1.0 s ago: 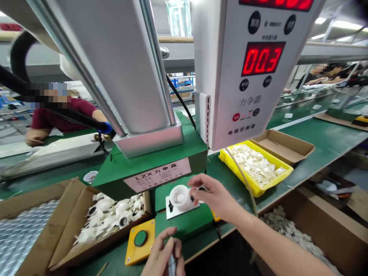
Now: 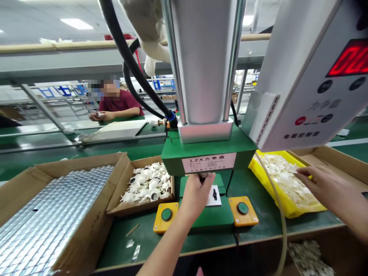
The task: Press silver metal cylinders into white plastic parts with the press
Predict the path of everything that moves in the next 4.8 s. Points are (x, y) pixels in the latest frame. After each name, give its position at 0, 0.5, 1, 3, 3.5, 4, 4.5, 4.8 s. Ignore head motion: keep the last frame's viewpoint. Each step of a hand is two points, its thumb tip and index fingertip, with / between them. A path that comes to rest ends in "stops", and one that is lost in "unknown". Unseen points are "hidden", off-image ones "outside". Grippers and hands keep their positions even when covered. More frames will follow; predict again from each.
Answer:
white plastic part: hidden (202, 188) (202, 188) (282, 194) hidden hidden hidden hidden
white plastic part: hidden hidden hidden hidden hidden hidden (212, 181) (204, 188)
short stack of silver metal cylinders: (203, 177) hidden hidden hidden (199, 201) (204, 183) (176, 218) (173, 226)
left hand: (211, 174)/(208, 178) (178, 198)/(179, 197) (176, 203)/(178, 203) unknown

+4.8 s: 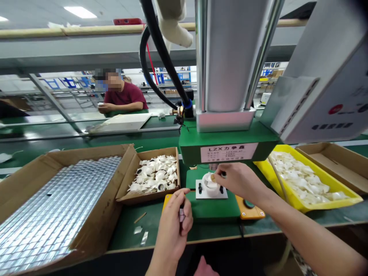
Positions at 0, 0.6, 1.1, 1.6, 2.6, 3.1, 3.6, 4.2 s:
white plastic part: (212, 180) (210, 183) (211, 183) (211, 183) (204, 191) hidden hidden hidden
short stack of silver metal cylinders: (182, 215) (176, 218) hidden hidden (195, 198) (195, 195) (195, 193) (212, 172)
left hand: (184, 192)/(189, 192) (179, 195)/(184, 195) (173, 199)/(175, 199) (172, 215)/(174, 206) (200, 196)/(204, 194) (202, 198)/(205, 197) (196, 195)/(199, 186) (209, 163)/(214, 168)
right hand: (218, 175)/(220, 180) (216, 176)/(216, 176) (226, 183)/(228, 185) (252, 219)/(245, 199) (202, 194)/(199, 182) (159, 156)/(163, 148) (237, 200)/(231, 194) (256, 199)/(254, 191)

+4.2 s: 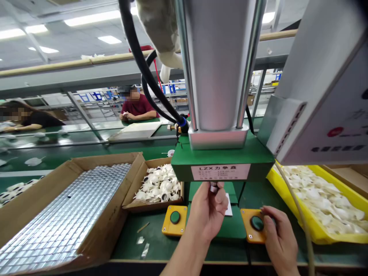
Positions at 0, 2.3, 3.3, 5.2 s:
white plastic part: hidden (268, 187) (214, 195) (229, 193)
short stack of silver metal cylinders: (213, 186) hidden (189, 213) hidden
left hand: (210, 176)/(216, 182) (197, 203)/(197, 203) (194, 210)/(197, 211) unknown
right hand: (267, 220)/(264, 210) (266, 195)/(264, 185) (243, 219)/(238, 203) (221, 197)/(223, 187)

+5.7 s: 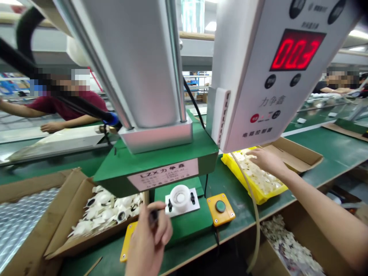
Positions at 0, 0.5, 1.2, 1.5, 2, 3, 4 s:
white plastic part: hidden hidden (184, 195) (184, 196) (184, 197) (184, 197) (187, 183)
short stack of silver metal cylinders: (154, 219) (176, 186) hidden hidden hidden hidden hidden
left hand: (148, 204)/(164, 205) (176, 171)/(179, 190) (131, 225)/(136, 221) (138, 234)/(140, 228) (139, 246)/(142, 235) (139, 245)/(142, 237) (130, 248)/(131, 238)
right hand: (251, 159)/(248, 156) (250, 158)/(249, 153) (186, 198)/(174, 195) (192, 201)/(184, 192) (223, 219)/(219, 207) (220, 220)/(219, 212) (179, 190)/(183, 183)

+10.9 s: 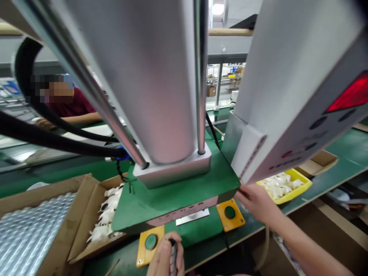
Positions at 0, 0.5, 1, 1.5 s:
right hand: (232, 189)/(231, 193) (276, 165)/(276, 166) (245, 189)/(246, 184) (194, 216)/(186, 208)

